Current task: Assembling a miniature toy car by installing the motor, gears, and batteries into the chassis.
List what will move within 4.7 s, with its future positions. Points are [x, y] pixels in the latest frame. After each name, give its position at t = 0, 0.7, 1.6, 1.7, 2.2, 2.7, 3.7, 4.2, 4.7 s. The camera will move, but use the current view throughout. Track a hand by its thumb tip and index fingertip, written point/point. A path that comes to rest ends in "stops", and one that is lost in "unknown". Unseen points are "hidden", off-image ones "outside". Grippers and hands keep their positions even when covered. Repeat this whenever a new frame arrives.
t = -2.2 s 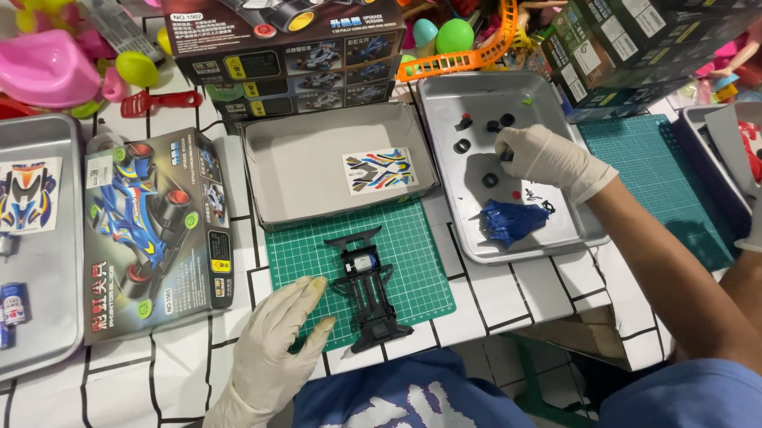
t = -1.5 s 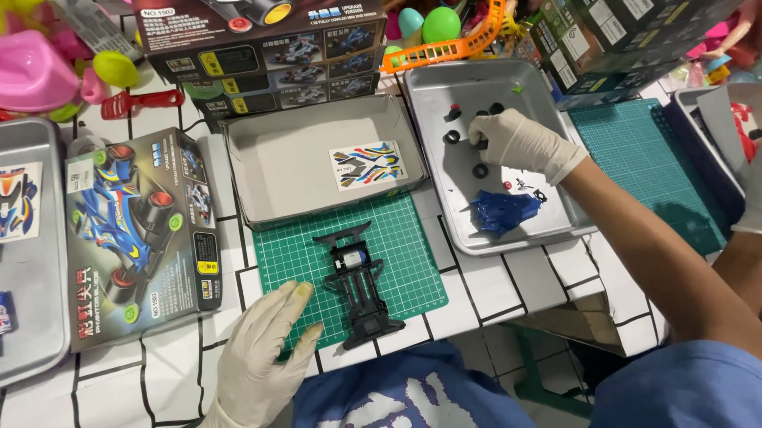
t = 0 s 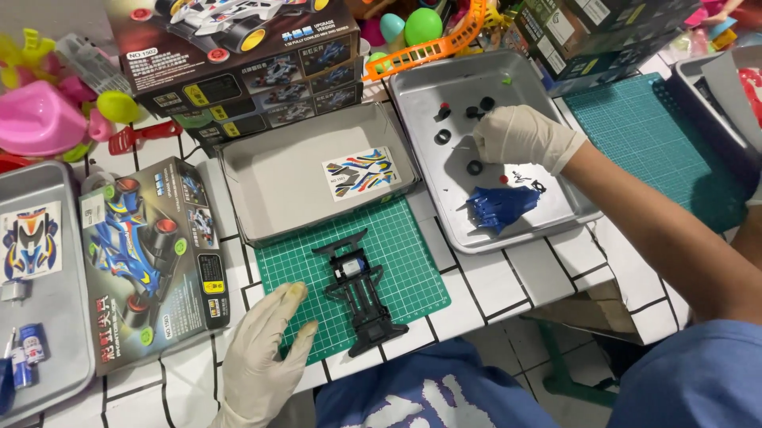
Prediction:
black wheel with metal axle: hidden [468, 137] hidden hidden hidden hidden [343, 209] [345, 216] [343, 219]
black wheel: [487, 103] [487, 103] [487, 103] [487, 103] [491, 103] [459, 102] [384, 209] [382, 216] [389, 215]
left hand: [315, 324]/[299, 288] [319, 324]/[300, 289] [307, 334]/[286, 294] [301, 336]/[280, 298] [297, 330]/[275, 296] [351, 268]/[343, 233] [353, 218]/[342, 187] [353, 218]/[342, 194] [356, 228]/[345, 199]
right hand: [488, 141]/[493, 150] [462, 142]/[461, 141] [512, 83]/[503, 91] [499, 82]/[493, 84] [486, 105]/[506, 103] [441, 110]/[433, 115] [362, 212]/[363, 205] [362, 213]/[357, 210] [372, 216]/[372, 212]

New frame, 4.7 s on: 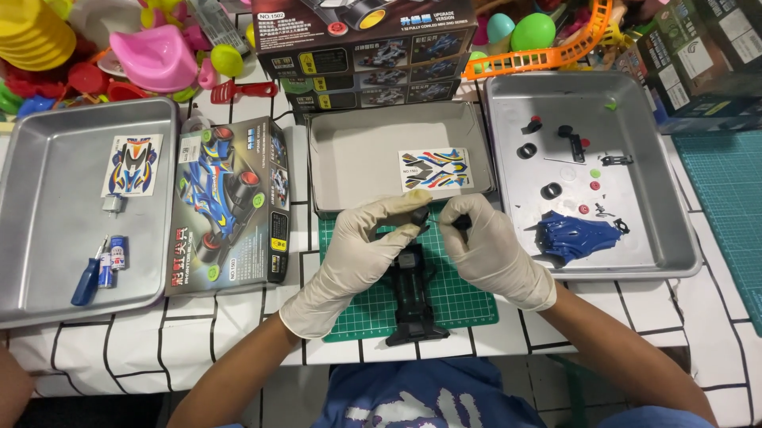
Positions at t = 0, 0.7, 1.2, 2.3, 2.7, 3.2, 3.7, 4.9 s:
black wheel with metal axle: [419, 216] [421, 222] [429, 217] [429, 231] [429, 258] [465, 229] [430, 205] [440, 223]
black wheel: [461, 222] [458, 223] [453, 229] [450, 233] [457, 228] [466, 222] [476, 217] [458, 227]
left hand: [430, 228]/[426, 197] [432, 232]/[424, 205] [432, 229]/[424, 213] [427, 233]/[417, 222] [406, 229]/[412, 224] [427, 264]/[437, 254] [419, 235]/[425, 254] [408, 236]/[407, 242]
right hand: [443, 219]/[445, 216] [443, 221]/[441, 216] [442, 227]/[437, 229] [414, 239]/[421, 226] [426, 266]/[424, 255] [463, 208]/[448, 236] [452, 208]/[447, 179] [431, 229]/[424, 208]

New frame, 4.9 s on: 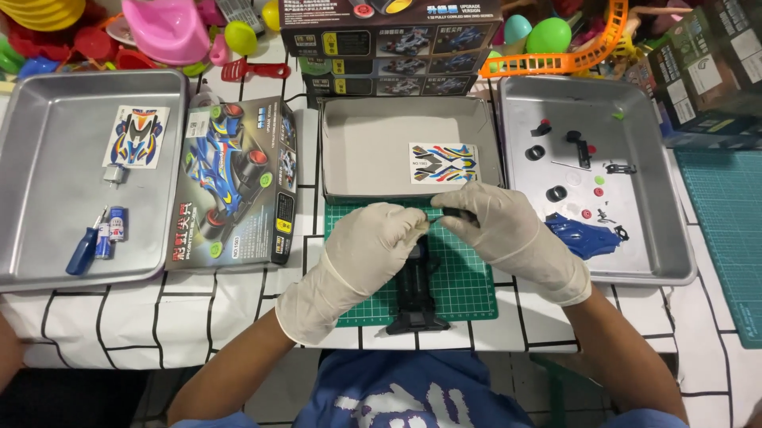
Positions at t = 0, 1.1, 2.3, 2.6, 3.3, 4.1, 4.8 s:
black wheel with metal axle: [450, 213] [438, 159] [437, 146] stops
black wheel: [469, 218] hidden [459, 143] stops
small metal contact piece: [605, 218] hidden hidden hidden [611, 210] [513, 203] [440, 254]
left hand: [418, 223]/[417, 229] [384, 274]/[377, 249] [375, 287]/[377, 267] [374, 288]/[377, 269] [376, 290]/[377, 270] [438, 269]/[431, 248] [432, 266]/[434, 253]
right hand: [441, 218]/[435, 197] [455, 152]/[446, 125] [631, 172]/[622, 158] [625, 201]/[625, 208] [623, 219]/[623, 209] [515, 209]/[509, 207] [439, 266]/[450, 263]

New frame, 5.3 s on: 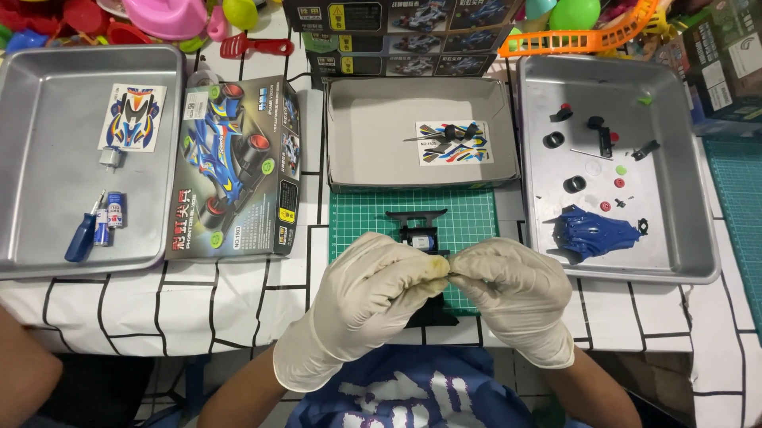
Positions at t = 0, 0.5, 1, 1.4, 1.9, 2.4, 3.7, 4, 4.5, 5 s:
small metal contact piece: [449, 269] [447, 289] [452, 297] [476, 300] [474, 311] [466, 319] [451, 311] [445, 309] [432, 293] [430, 296]
left hand: [443, 277]/[440, 268] [440, 289]/[434, 288] [442, 296]/[439, 296] [451, 294]/[436, 260] [447, 296]/[465, 303] [459, 319]/[459, 293] [430, 304]/[434, 277] [432, 309]/[428, 296] [415, 299]/[415, 298] [422, 296]/[421, 298]
right hand: [446, 273]/[456, 261] [449, 288]/[462, 285] [453, 296]/[463, 285] [472, 290]/[482, 284] [476, 310]/[479, 301] [477, 312]/[479, 302] [467, 310]/[462, 288] [464, 302]/[453, 285] [447, 288]/[447, 287] [455, 299]/[440, 296]

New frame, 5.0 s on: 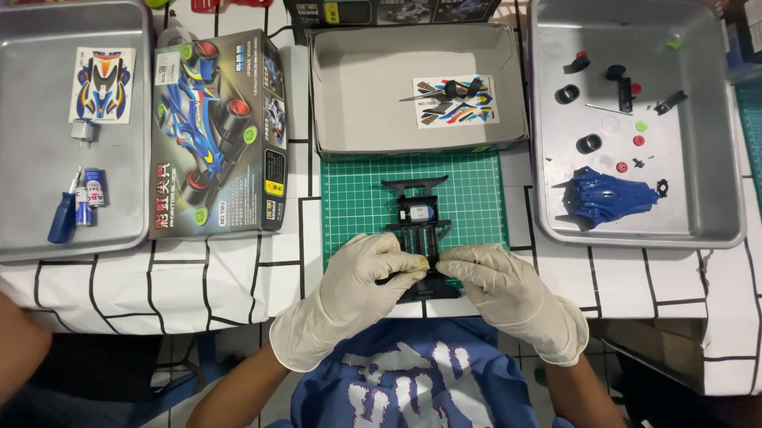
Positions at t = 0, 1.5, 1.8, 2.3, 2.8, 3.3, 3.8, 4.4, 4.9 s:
left hand: [422, 269]/[421, 272] [419, 275]/[417, 280] [414, 277]/[420, 271] [417, 278]/[419, 272] [423, 278]/[429, 264] [379, 282]/[386, 255] [216, 242]/[202, 216] [81, 224]/[74, 220] [76, 221]/[71, 208]
right hand: [458, 271]/[442, 268] [464, 283]/[442, 274] [463, 289]/[441, 278] [464, 287]/[442, 275] [476, 282]/[453, 267] [479, 263]/[463, 243] [478, 261]/[464, 243] stops

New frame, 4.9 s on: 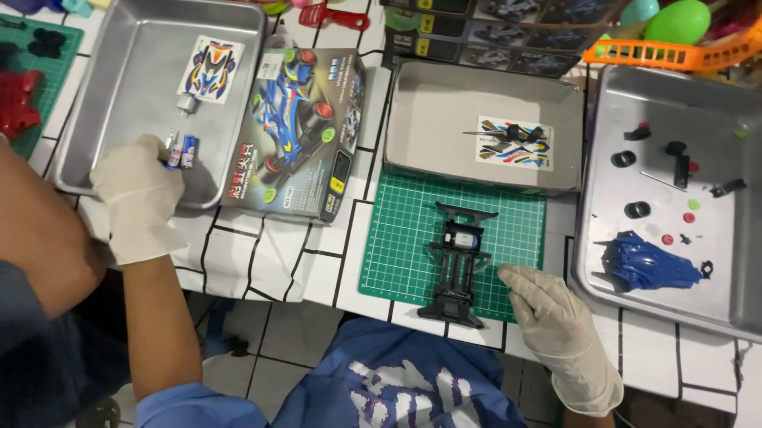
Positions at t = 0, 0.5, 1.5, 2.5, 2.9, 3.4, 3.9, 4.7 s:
blue and white AA battery: [189, 152] [193, 144] hidden [501, 286] [532, 269] [509, 270] [488, 272] [471, 269]
blue and white AA battery: [175, 157] [181, 147] hidden [487, 290] [447, 263] [445, 306] [449, 308] [451, 316]
left hand: [166, 174]/[165, 163] [191, 151]/[159, 157] [181, 223]/[165, 190] [474, 303]/[508, 240] [438, 267]/[451, 255] [472, 318]/[446, 292] [476, 322]/[456, 286] [475, 313]/[462, 286]
right hand: [515, 289]/[503, 273] [513, 291]/[503, 272] [519, 290]/[513, 273] [500, 292]/[497, 274] [542, 273]/[550, 246] [507, 287]/[508, 281] [494, 255]/[494, 249] [476, 253]/[479, 251]

